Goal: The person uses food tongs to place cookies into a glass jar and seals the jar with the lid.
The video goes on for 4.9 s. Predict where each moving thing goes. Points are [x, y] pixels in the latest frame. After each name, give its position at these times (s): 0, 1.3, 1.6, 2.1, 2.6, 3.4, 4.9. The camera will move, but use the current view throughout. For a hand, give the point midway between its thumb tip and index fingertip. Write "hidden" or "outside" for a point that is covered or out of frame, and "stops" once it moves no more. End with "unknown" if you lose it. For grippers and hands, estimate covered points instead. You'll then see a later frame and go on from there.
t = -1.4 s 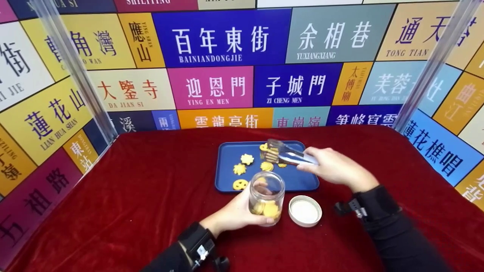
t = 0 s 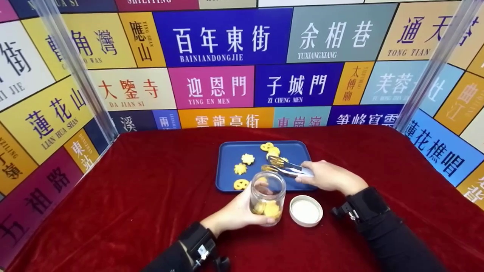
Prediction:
metal food tongs: [290, 168] [294, 159] [301, 150] [302, 149] [298, 164] [297, 169] [305, 149]
round ridged butter cookie: [268, 168] [275, 158] [280, 147] [276, 147] [270, 166] [269, 175] [269, 206]
right hand: [302, 173] [311, 166] [316, 158] [320, 159] [320, 172] [322, 175] [317, 155]

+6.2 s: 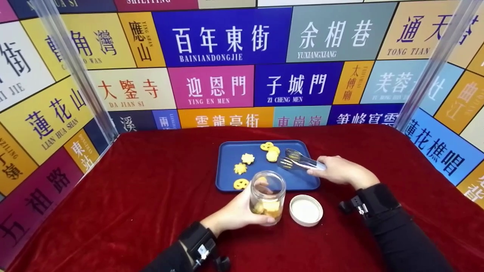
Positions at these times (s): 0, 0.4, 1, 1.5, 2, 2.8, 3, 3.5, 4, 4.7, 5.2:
metal food tongs: [304, 162] [304, 163] [302, 163] [307, 153] [308, 146] [295, 167] [296, 172] [295, 173] [295, 173] [301, 146] [293, 150]
round swirl butter cookie: [287, 162] [287, 163] [286, 162] [288, 151] [285, 141] [268, 171] [268, 178] [268, 180] [268, 205] stops
right hand: [316, 169] [316, 171] [317, 170] [322, 160] [326, 155] [320, 175] [318, 179] [317, 180] [317, 181] [315, 154] [307, 156]

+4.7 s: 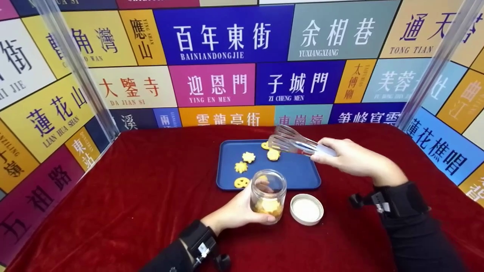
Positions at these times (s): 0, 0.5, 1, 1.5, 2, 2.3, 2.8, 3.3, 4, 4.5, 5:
metal food tongs: [302, 144] [294, 148] [288, 155] [287, 159] [288, 158] [292, 151] [300, 140] [304, 141] [307, 149] [303, 166] [302, 167]
round yellow butter cookie: [273, 155] [273, 155] [273, 155] [266, 153] [267, 152] [273, 145] [274, 129] [273, 132] [269, 144] [266, 167] [265, 169]
right hand: [316, 153] [308, 155] [302, 163] [301, 166] [303, 164] [308, 160] [314, 147] [320, 147] [326, 154] [323, 167] [323, 168]

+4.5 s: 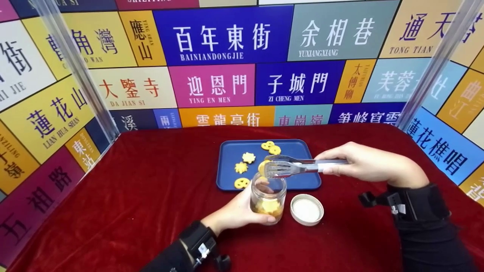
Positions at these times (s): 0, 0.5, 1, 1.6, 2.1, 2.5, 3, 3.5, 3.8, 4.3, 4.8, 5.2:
metal food tongs: [302, 166] [302, 167] [302, 160] [302, 129] [292, 147] [289, 151] [293, 156] [296, 157] [301, 151] [315, 130] [307, 140] [303, 150]
round yellow butter cookie: [266, 168] [265, 169] [261, 203] [261, 203] hidden hidden hidden hidden hidden hidden hidden hidden
pretzel-shaped butter cookie: [275, 150] [275, 150] [275, 150] [275, 150] [275, 150] [274, 149] [278, 152] [282, 151] [286, 145] [297, 121] [279, 133] [272, 144]
right hand: [323, 168] [323, 169] [321, 162] [315, 137] [308, 153] [306, 158] [309, 162] [314, 163] [317, 158] [331, 138] [326, 147] [324, 158]

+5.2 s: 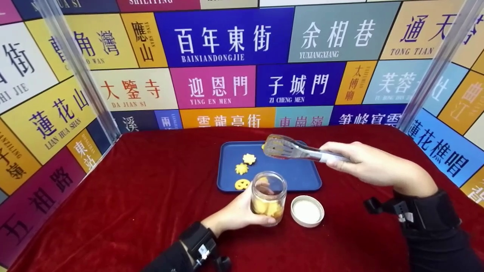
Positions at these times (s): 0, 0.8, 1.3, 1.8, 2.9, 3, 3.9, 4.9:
metal food tongs: [303, 152] [300, 170] [300, 172] [300, 168] [285, 175] [284, 175] [292, 169] [294, 162]
pretzel-shaped butter cookie: [272, 146] [269, 169] [269, 171] [269, 205] hidden hidden hidden hidden
small golden butter cookie: [263, 181] [263, 181] [263, 181] [263, 181] [263, 181] [263, 181] [272, 168] [276, 162]
right hand: [324, 159] [322, 175] [321, 176] [322, 174] [300, 180] [299, 180] [305, 174] [311, 165]

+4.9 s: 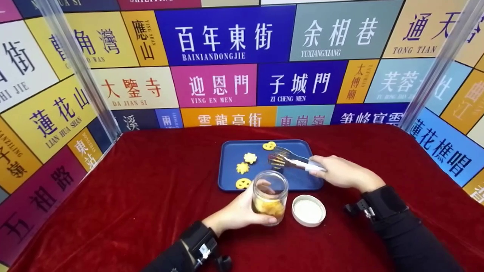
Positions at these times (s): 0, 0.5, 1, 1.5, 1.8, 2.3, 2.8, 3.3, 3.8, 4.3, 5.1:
metal food tongs: [296, 161] [303, 149] [304, 144] [301, 161] [304, 166] [302, 169] [302, 166] [301, 161] [285, 161] [269, 176] [292, 166]
small golden butter cookie: [278, 162] [281, 147] [278, 141] [273, 163] [275, 172] [273, 175] [272, 173] [268, 205] stops
pretzel-shaped butter cookie: [243, 184] [243, 184] [243, 184] [243, 184] [243, 184] [243, 184] [243, 184] [243, 184] [243, 184] [243, 184] [269, 170]
right hand: [312, 165] [319, 153] [322, 149] [322, 166] [324, 169] [322, 172] [322, 171] [322, 167] [302, 167] [287, 176] [307, 167]

